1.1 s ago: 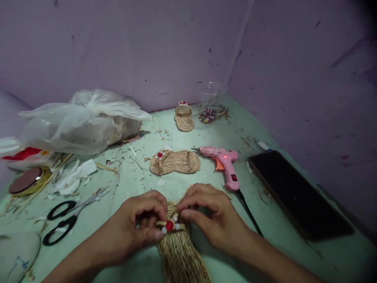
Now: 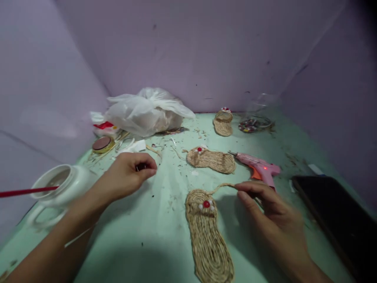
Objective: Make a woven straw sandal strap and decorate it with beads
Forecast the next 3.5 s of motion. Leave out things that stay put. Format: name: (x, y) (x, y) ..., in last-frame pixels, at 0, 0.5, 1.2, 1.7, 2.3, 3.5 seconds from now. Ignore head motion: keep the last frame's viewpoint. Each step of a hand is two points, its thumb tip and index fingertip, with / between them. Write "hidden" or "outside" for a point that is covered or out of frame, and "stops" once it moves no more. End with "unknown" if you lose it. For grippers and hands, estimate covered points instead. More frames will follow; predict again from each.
pink hot glue gun: (261, 168) (261, 168) (261, 168) (261, 168) (261, 168) (275, 169)
small white bead: hidden hidden (191, 242) (206, 257) hidden (179, 210)
left hand: (155, 171)/(154, 174) (170, 213)/(175, 217) (197, 240)/(189, 242) (212, 259)/(199, 258) (191, 265)/(212, 271) (174, 210)/(179, 215)
right hand: (241, 193)/(236, 190) (248, 189)/(247, 183) (223, 243)/(216, 244) (208, 260)/(206, 265) (200, 277)/(201, 261) (272, 191)/(274, 191)

